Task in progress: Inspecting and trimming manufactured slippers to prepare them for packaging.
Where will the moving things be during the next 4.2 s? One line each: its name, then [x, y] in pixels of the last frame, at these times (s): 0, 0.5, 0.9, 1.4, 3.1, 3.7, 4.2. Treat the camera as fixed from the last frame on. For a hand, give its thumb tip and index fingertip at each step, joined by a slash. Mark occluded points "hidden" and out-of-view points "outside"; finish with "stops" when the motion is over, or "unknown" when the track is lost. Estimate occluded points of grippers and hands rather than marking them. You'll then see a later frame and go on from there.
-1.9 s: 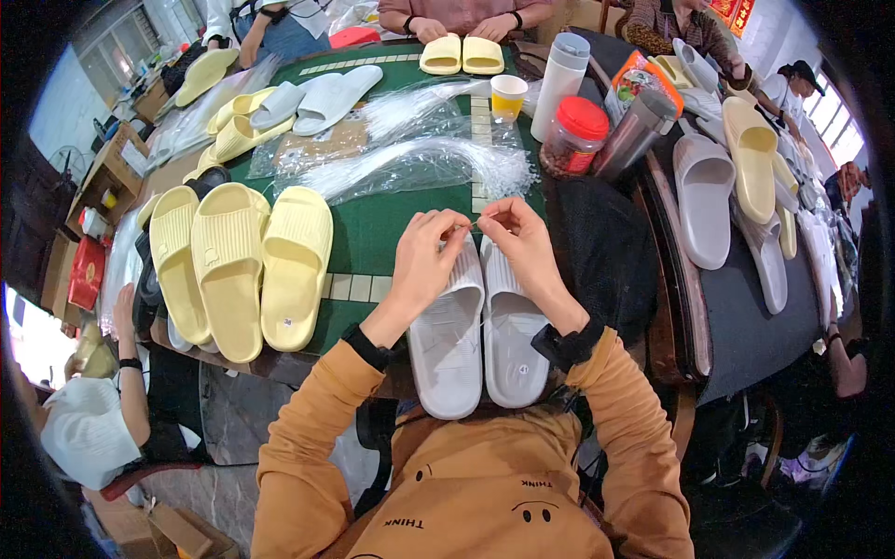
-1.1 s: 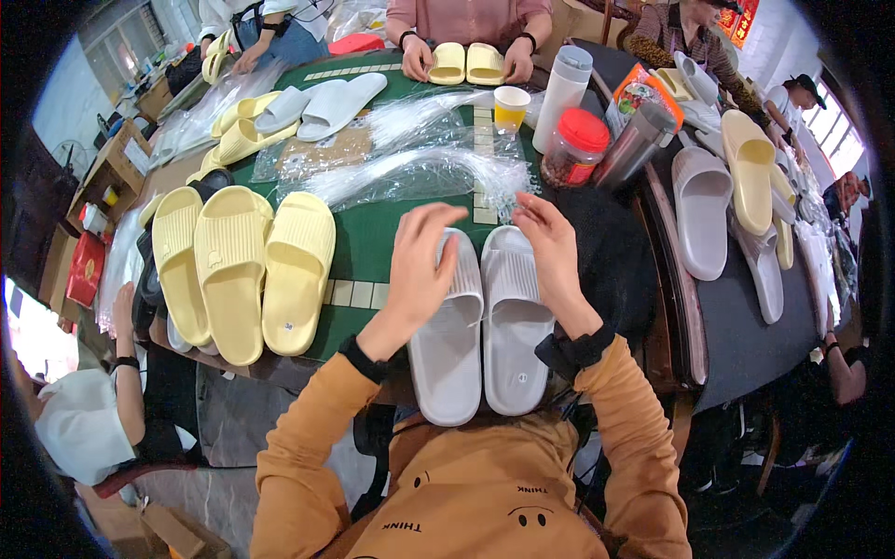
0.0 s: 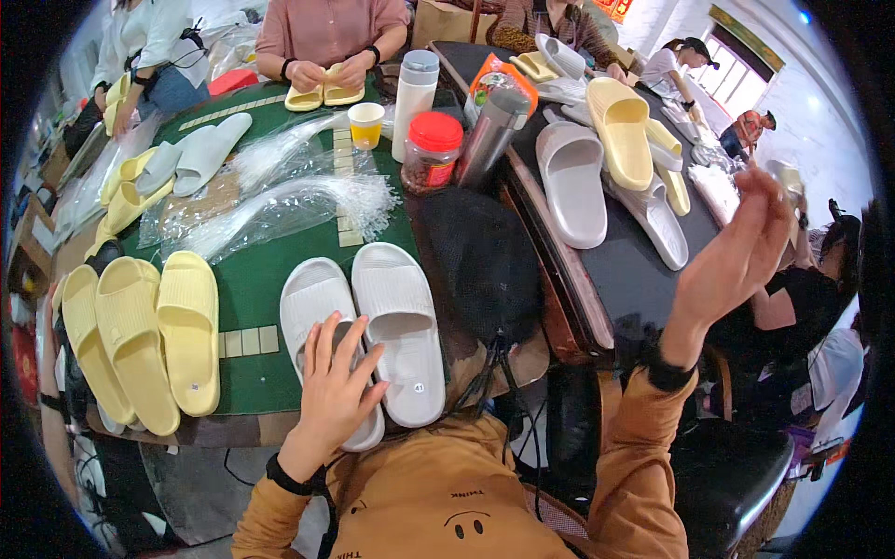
light gray slipper (first pair, left foot): [327, 344] [327, 344] [327, 344] [326, 345] [231, 376] [156, 375] [107, 230]
light gray slipper (first pair, right foot): [399, 331] [399, 331] [399, 331] [396, 332] [290, 359] [208, 370] [162, 202]
yellow slipper with size sticker: [621, 131] [620, 131] [657, 129] [749, 118] [422, 300] stops
yellow slipper: [667, 165] [667, 165] [678, 167] [689, 168] [358, 357] [363, 356] [369, 355]
left hand: [382, 387]/[381, 353] [378, 393]/[381, 360] [375, 403]/[376, 365] [394, 377]/[386, 334] [292, 394]/[274, 362] [195, 394]/[189, 364] [149, 212]/[141, 191]
right hand: [758, 194]/[754, 170] [641, 151]/[657, 158] [677, 141]/[671, 155] [768, 193]/[758, 177] [406, 334]/[402, 320] stops

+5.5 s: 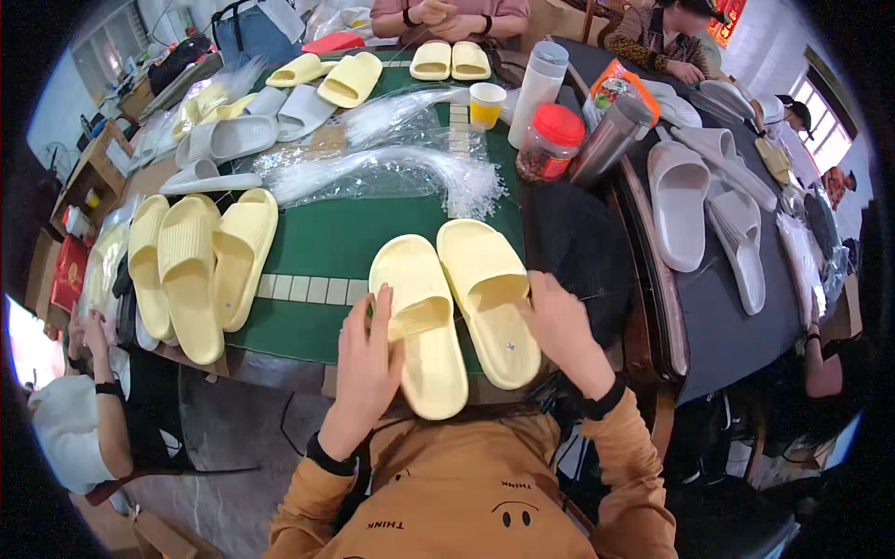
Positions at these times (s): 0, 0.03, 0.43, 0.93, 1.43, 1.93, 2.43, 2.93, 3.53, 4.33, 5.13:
yellow slipper with size sticker: [489, 300] [486, 303] [483, 324] stops
thin clear plastic loop tie: hidden hidden hidden [545, 329] [489, 444] [446, 440] [444, 419] [406, 410] [440, 417] [448, 339] [465, 297]
left hand: [404, 345]/[387, 289] [397, 344]/[382, 288] [381, 343]/[380, 295] [428, 430]/[462, 401] [437, 442]/[436, 432] [429, 452]/[415, 448] [405, 444]/[393, 444] [387, 444]/[375, 444] [404, 421]/[396, 417] [451, 385]/[472, 333] [453, 382]/[468, 326]
right hand: [520, 300]/[533, 284] [515, 303]/[529, 289] [533, 305]/[541, 306] [419, 484]/[404, 465] [765, 391]/[715, 429] [501, 351]/[495, 325] [474, 367]/[479, 355] [477, 402]/[450, 379] [507, 410]/[501, 390] [499, 343]/[487, 322] [494, 231]/[507, 216]

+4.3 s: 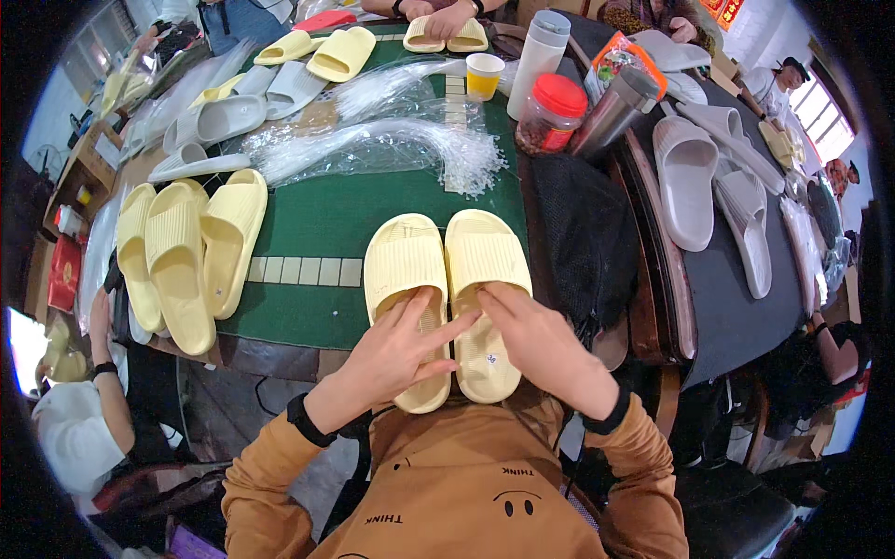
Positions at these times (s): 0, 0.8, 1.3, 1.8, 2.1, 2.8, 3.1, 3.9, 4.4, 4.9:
thin clear plastic loop tie: [450, 319] [467, 273] [423, 222] [420, 214] [419, 227] [439, 222] [438, 227] [442, 231] [448, 224] [445, 224]
left hand: [453, 367]/[476, 312] [455, 364]/[471, 304] [457, 361]/[469, 301] [438, 353]/[454, 309] [402, 251]/[415, 223] [429, 227]/[427, 223] [432, 234]/[432, 227] stops
right hand: [503, 323]/[490, 300] [497, 205]/[511, 190] [416, 222]/[399, 214] [426, 214]/[428, 205] [430, 237]/[435, 231] [450, 222]/[449, 216] [444, 228]/[446, 222] [443, 236]/[451, 230] [453, 223]/[455, 214] [453, 227]/[450, 222]

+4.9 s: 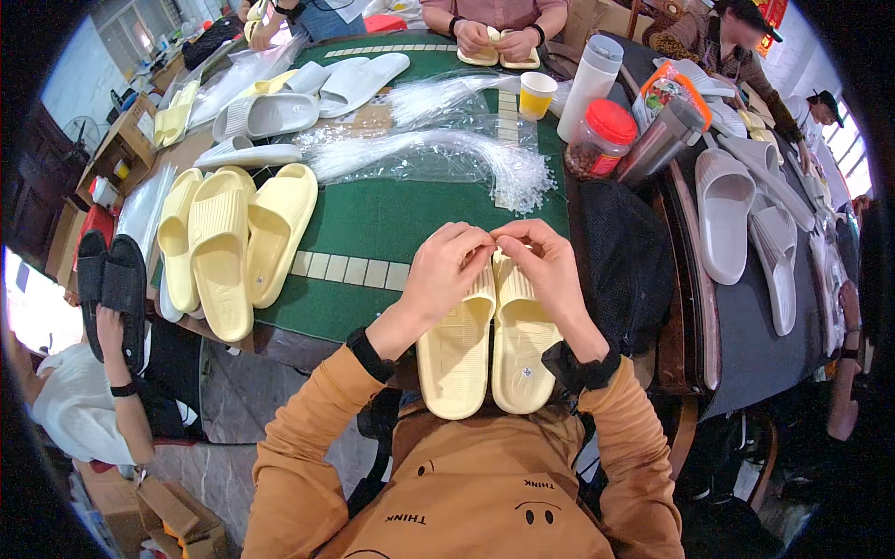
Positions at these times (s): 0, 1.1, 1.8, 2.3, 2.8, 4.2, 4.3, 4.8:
yellow slipper with size sticker: [526, 321] [526, 321] [526, 321] [526, 321] [526, 321] [523, 316] [521, 319] [477, 327]
yellow slipper: [454, 326] [454, 326] [454, 326] [454, 326] [454, 326] [455, 311] [454, 311] [399, 294]
gray slipper (second pair, left foot): [724, 215] [724, 215] [724, 215] [724, 215] [724, 215] [724, 215] [724, 215] [718, 256]
gray slipper (second pair, right foot): [775, 263] [775, 263] [775, 263] [775, 263] [775, 263] [775, 242] [772, 253] [795, 281]
left hand: [485, 250]/[486, 242] [479, 243]/[477, 237] [486, 247]/[477, 244] [477, 248]/[477, 244] [475, 245]/[478, 238] [489, 355]/[501, 313] [489, 353]/[498, 313] [435, 355]/[442, 316]
right hand: [501, 243]/[498, 237] [507, 233]/[503, 229] [502, 238]/[498, 237] [506, 236]/[503, 229] [508, 234]/[503, 219] [764, 253]/[773, 224] [765, 248]/[774, 220] [807, 293]/[812, 270]

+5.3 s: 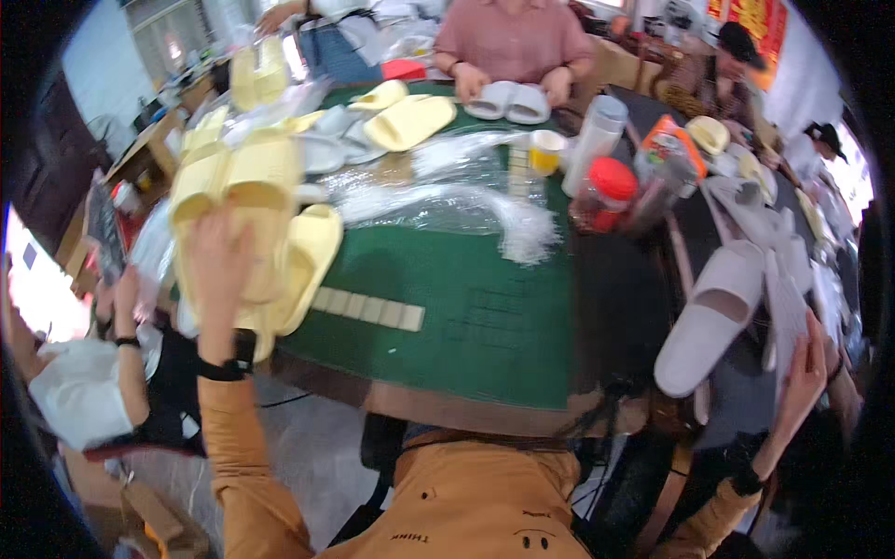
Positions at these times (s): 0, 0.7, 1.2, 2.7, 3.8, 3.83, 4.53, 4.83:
yellow slipper with size sticker: [263, 210] [297, 244] [297, 234] [297, 234] [297, 234] [297, 234] hidden hidden
yellow slipper: [200, 217] [274, 210] [113, 198] [113, 198] [113, 198] [113, 198] hidden hidden
gray slipper (second pair, left foot): [710, 316] [803, 296] [773, 292] [636, 355] [425, 335] [424, 337] [455, 353] [453, 355]
gray slipper (second pair, right foot): [787, 328] [862, 272] hidden [757, 293] [548, 352] [546, 352] [529, 354] [529, 354]
thin clear plastic loop tie: hidden hidden hidden hidden hidden hidden [636, 284] [576, 330]
left hand: [245, 233]/[228, 216] [330, 243]/[335, 221] [386, 303]/[393, 292] [447, 402]/[460, 381] [388, 362]/[381, 320] [388, 362]/[382, 321] [417, 388]/[409, 343] [417, 391]/[409, 344]

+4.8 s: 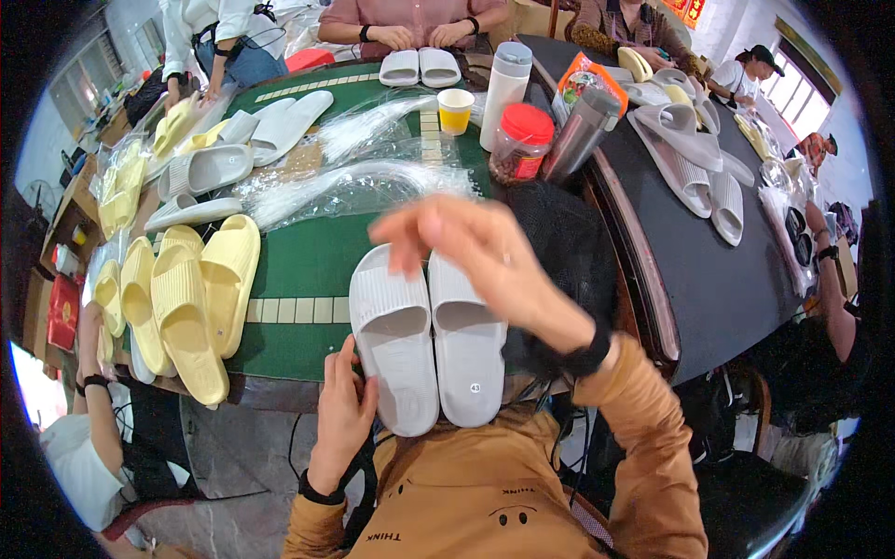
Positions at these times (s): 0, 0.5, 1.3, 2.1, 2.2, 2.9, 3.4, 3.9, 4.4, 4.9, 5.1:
thin clear plastic loop tie: [517, 291] [428, 373] [444, 435] [435, 346] [437, 346] [443, 328] [442, 323] [449, 330] [459, 248] [413, 243] [413, 237]
left hand: [373, 381]/[353, 334] [411, 403]/[427, 387] [415, 443]/[410, 438] [409, 358]/[401, 352] [409, 357]/[401, 351] [417, 340]/[405, 332] [445, 358]/[416, 328] [451, 343]/[424, 321] stops
right hand: [424, 222]/[382, 241] [448, 416]/[426, 435] [507, 335]/[487, 332] [468, 370]/[469, 324] [467, 369]/[470, 323] [477, 353]/[469, 332] [466, 340]/[459, 314] [477, 329]/[469, 314] [469, 230]/[472, 232] [424, 239]/[403, 233] [428, 237]/[421, 235]

